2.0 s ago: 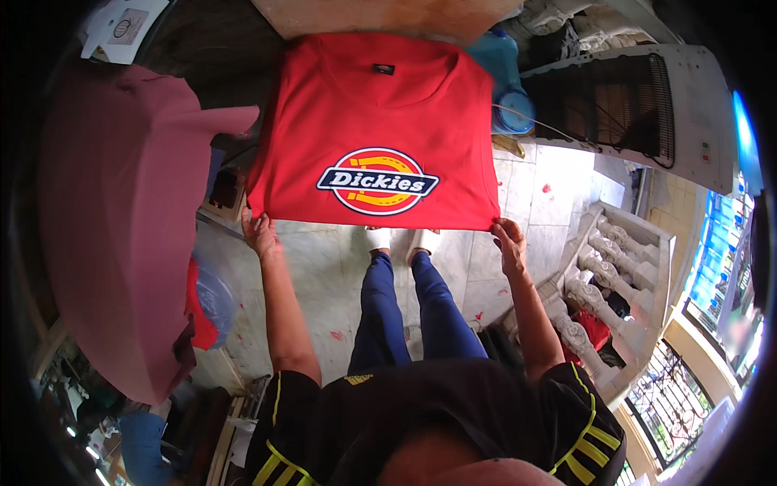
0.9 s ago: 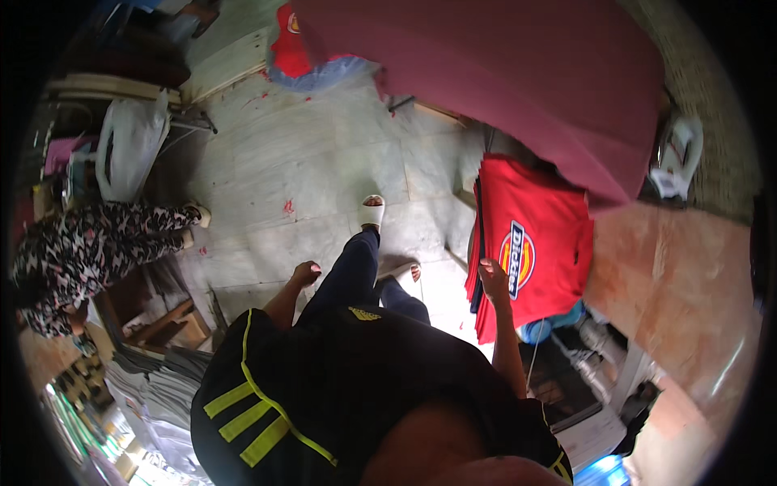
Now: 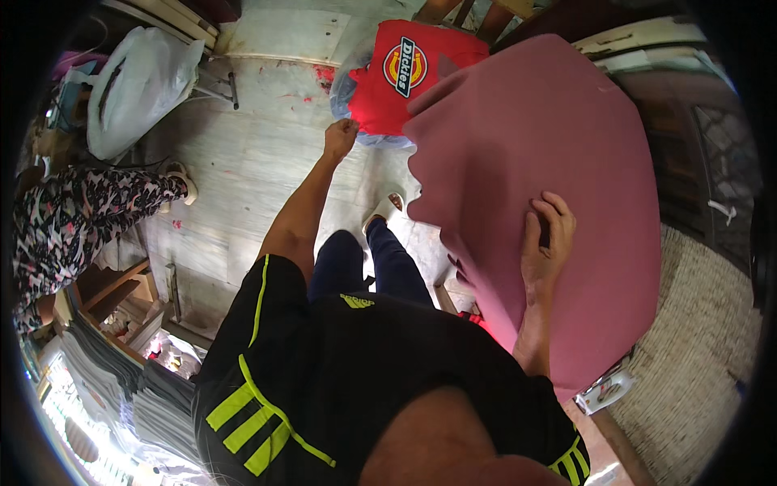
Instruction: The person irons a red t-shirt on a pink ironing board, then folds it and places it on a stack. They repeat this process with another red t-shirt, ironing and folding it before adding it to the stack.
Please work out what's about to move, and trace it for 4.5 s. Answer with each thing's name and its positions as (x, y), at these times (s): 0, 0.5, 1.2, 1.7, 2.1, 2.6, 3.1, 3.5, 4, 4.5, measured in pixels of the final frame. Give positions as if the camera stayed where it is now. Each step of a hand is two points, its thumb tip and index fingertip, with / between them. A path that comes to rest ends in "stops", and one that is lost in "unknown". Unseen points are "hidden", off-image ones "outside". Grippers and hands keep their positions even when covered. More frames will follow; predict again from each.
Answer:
red Dickies t-shirt: (407, 70) (411, 76) (415, 48) (352, 289) (455, 425) (547, 448) (608, 269) (595, 268) (602, 282) (602, 282)
left hand: (357, 125)/(356, 123) (380, 111)/(365, 107) (430, 98)/(410, 118) (408, 298)/(391, 291) (402, 297)/(411, 267) (484, 326)/(508, 319) (694, 202)/(717, 194) (550, 216)/(571, 193) (509, 365)/(521, 369) (470, 340)/(484, 335)
right hand: (532, 215)/(536, 204) (541, 215)/(548, 204) (524, 206)/(539, 198) (392, 289)/(413, 261) (483, 485)/(497, 441) outside (674, 351)/(681, 356) (569, 341)/(585, 339) (471, 396)/(476, 395) (431, 391)/(439, 394)

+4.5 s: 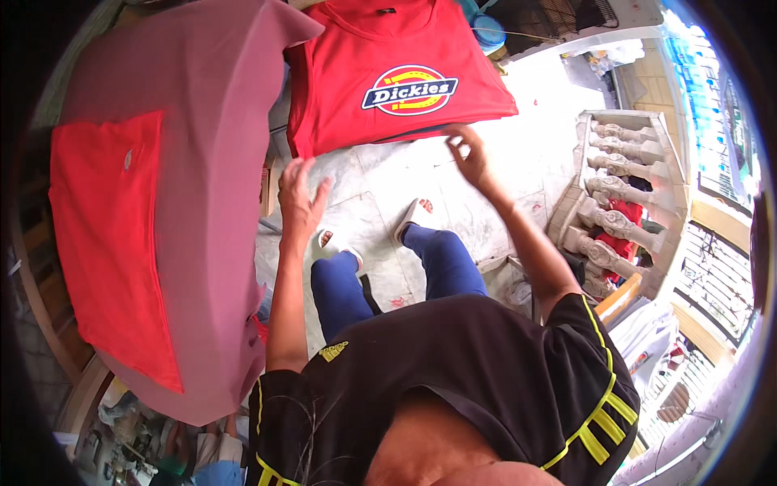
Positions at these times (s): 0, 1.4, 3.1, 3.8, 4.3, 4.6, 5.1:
red Dickies t-shirt: (395, 70) (395, 70) (395, 70) (395, 62) (395, 58) stops

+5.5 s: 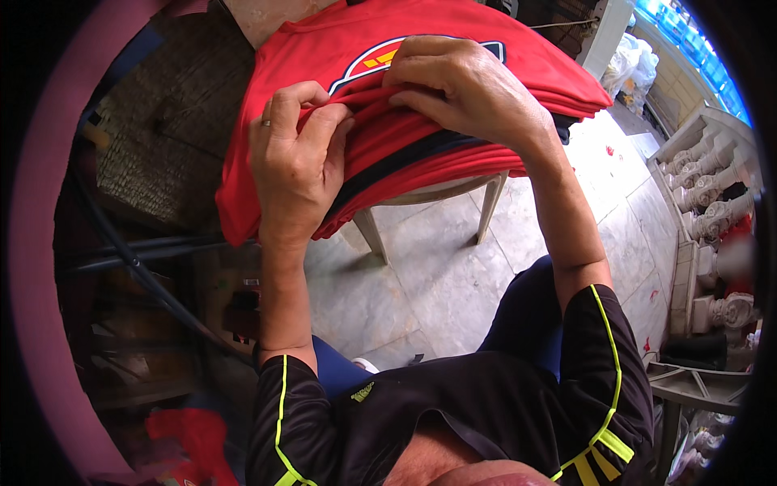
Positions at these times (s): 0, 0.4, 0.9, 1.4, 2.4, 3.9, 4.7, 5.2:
red Dickies t-shirt: (382, 39) (381, 40) (378, 42) (378, 44) (374, 48) (377, 54) (367, 61) (364, 68)
left hand: (349, 126)/(346, 116) (362, 140)/(358, 128) (365, 147)/(362, 134) (356, 129)/(353, 118) (368, 159)/(367, 142) (359, 133)/(358, 126) (367, 146)/(366, 135) (367, 141)/(364, 136)
right hand: (401, 94)/(388, 81) (400, 95)/(386, 81) (398, 97)/(385, 81) (396, 103)/(383, 80) (393, 107)/(383, 75) (403, 115)/(382, 82) stops

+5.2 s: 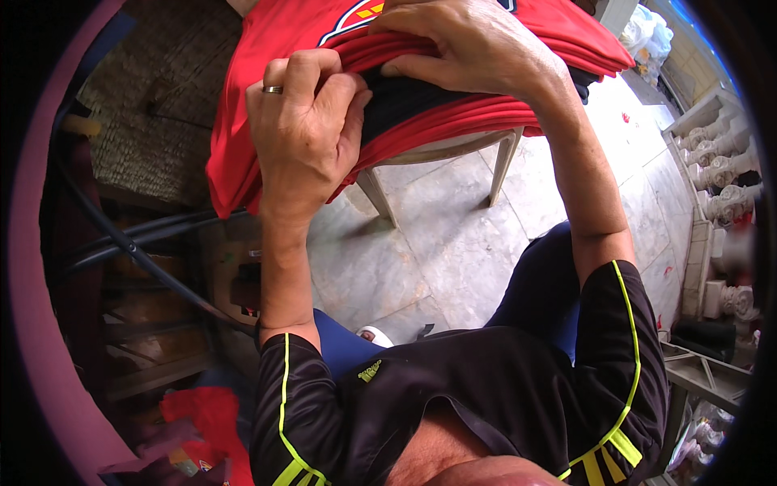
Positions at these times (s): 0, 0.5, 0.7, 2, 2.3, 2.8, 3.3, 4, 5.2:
red Dickies t-shirt: (354, 15) (357, 14) (356, 15) (342, 15) (354, 4) outside outside outside outside
left hand: (363, 94)/(359, 88) (376, 112)/(370, 98) (375, 122)/(372, 109) (345, 90)/(325, 61) (321, 97)/(295, 68) (326, 74)/(307, 57) (319, 79)/(335, 60) (325, 82)/(340, 63) (341, 64)/(339, 59)
right hand: (405, 63)/(380, 25) (404, 64)/(380, 26) (402, 65)/(380, 29) (400, 48)/(366, 10) (431, 34)/(404, 8) (425, 27)/(404, 17) (428, 37)/(401, 13) (424, 43)/(392, 15) (413, 46)/(395, 10)

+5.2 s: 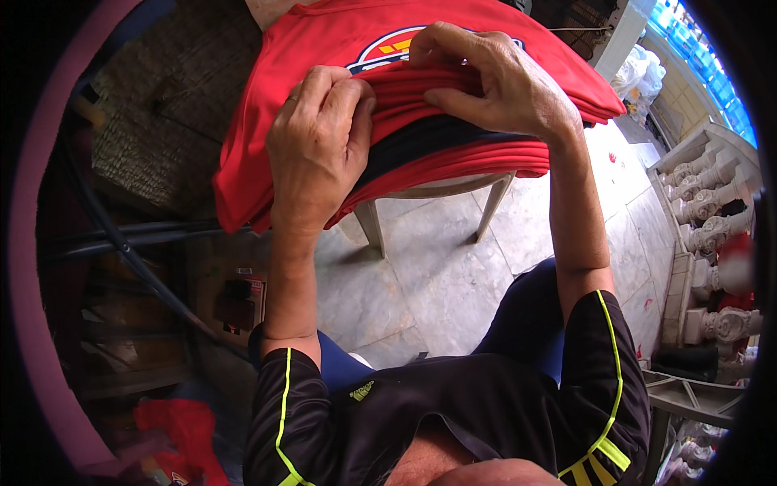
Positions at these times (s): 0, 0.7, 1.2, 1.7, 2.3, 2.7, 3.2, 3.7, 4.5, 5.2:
red Dickies t-shirt: (395, 30) (388, 31) (388, 43) (388, 51) (409, 73) (412, 53) (406, 59) (407, 68) (404, 63) (403, 41)
left hand: (363, 98)/(363, 93) (373, 103)/(365, 99) (365, 92)/(362, 87) (374, 102)/(366, 86) (369, 82)/(364, 77) (355, 97)/(390, 89) (385, 107)/(392, 91) (384, 104)/(382, 91) (396, 111)/(395, 92) (396, 114)/(384, 102)
right hand: (431, 89)/(419, 53) (408, 94)/(399, 53) (433, 113)/(429, 94) (417, 88)/(421, 80) (454, 128)/(440, 115) (440, 119)/(429, 101) (436, 107)/(433, 94) (434, 111)/(435, 100) (435, 117)/(428, 105) (438, 137)/(434, 125)

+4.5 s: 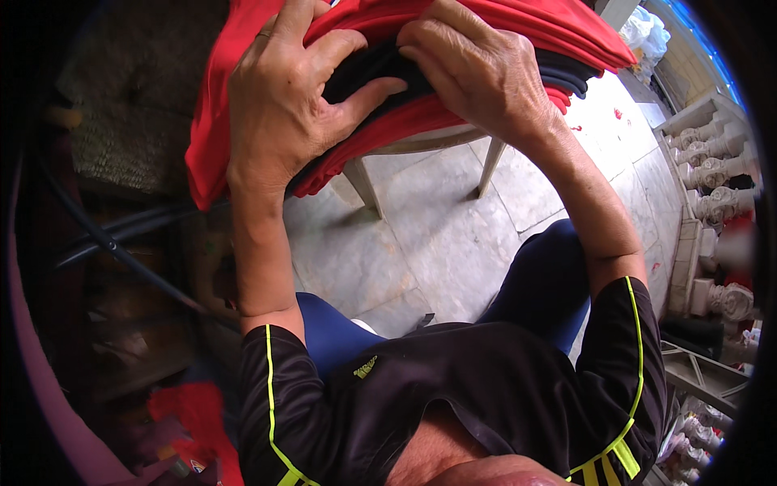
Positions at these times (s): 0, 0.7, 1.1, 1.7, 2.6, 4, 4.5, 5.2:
red Dickies t-shirt: (376, 5) outside outside outside outside outside (378, 5) (375, 16)
left hand: (372, 57)/(368, 36) (373, 61)/(357, 49) (373, 61)/(359, 45) (372, 69)/(361, 43) (367, 62)/(357, 43) (375, 69)/(369, 40) (377, 73)/(363, 43) (372, 77)/(362, 45)
right hand: (419, 61)/(409, 47) (424, 83)/(418, 69) (421, 82)/(417, 71) (408, 64)/(413, 48) (410, 71)/(411, 58) (422, 82)/(419, 71) (421, 75)/(423, 68) (437, 93)/(431, 83)

